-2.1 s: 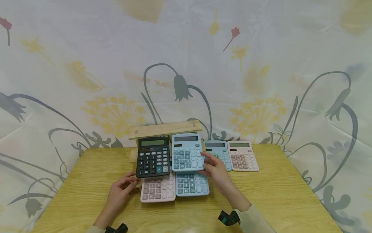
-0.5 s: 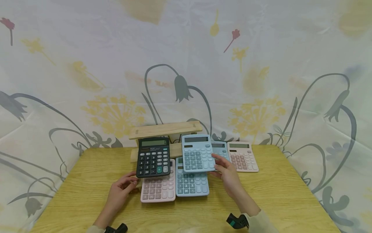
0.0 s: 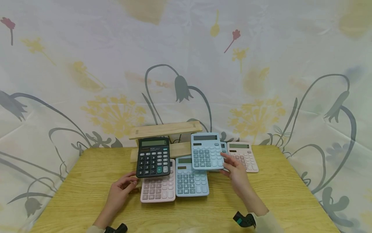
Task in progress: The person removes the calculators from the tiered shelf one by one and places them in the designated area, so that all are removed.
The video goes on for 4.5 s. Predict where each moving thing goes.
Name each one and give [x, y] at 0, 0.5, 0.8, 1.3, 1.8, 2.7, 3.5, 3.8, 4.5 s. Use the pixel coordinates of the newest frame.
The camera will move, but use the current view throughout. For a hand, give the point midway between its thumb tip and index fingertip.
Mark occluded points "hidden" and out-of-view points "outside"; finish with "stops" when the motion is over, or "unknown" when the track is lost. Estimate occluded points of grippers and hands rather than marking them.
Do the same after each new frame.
light blue calculator: [207, 151] [220, 149] [231, 148] [248, 152] [263, 154] [278, 159] [276, 160] [274, 159] [273, 159]
right hand: [223, 157] [236, 156] [246, 156] [263, 158] [277, 161] [295, 166] stops

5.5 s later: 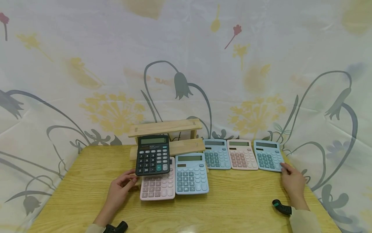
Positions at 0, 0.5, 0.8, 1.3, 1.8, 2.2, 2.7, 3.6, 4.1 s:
right hand: [284, 165] [280, 165] [278, 165] [277, 164] [278, 164] [285, 165] [289, 163] [265, 153] [249, 156]

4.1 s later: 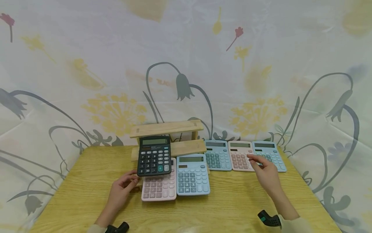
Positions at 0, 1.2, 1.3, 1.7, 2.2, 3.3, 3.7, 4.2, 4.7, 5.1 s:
right hand: [250, 157] [206, 171] [204, 171] [194, 171] [183, 170] [171, 167] [169, 166] stops

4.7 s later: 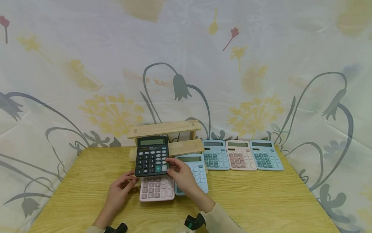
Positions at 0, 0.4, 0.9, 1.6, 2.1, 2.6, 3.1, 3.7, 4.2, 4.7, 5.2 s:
black calculator: [152, 156] [152, 156] [154, 156] [158, 157] [162, 158] [168, 159] [174, 160] [184, 158] [197, 156] [217, 151] [228, 154]
right hand: [168, 164] [168, 163] [170, 163] [174, 163] [180, 164] [185, 165] [192, 165] [202, 164] [215, 163] [233, 159] [244, 162]

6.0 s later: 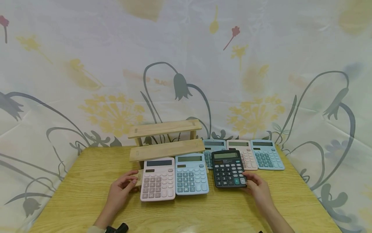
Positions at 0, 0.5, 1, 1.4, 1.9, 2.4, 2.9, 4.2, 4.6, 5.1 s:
black calculator: [229, 168] [227, 176] [224, 178] [222, 178] [222, 178] [221, 179] [220, 179] [223, 176] stops
right hand: [246, 176] [245, 183] [243, 185] [241, 186] [240, 186] [239, 187] [239, 186] [236, 182] [227, 182] [218, 182]

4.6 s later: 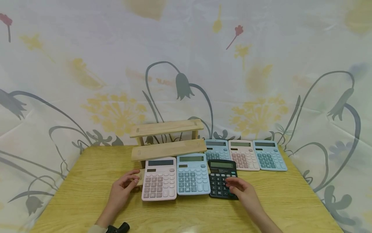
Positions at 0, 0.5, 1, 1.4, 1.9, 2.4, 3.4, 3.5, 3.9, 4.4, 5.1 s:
light blue calculator: [193, 174] [193, 174] [193, 174] [193, 174] [193, 174] [195, 174] [209, 177] [211, 177] [220, 176] [233, 174] [254, 175]
right hand: [229, 182] [220, 182] [213, 183] [209, 182] [207, 182] [211, 180] [226, 182] [228, 182] [237, 181] [249, 179] [269, 181]

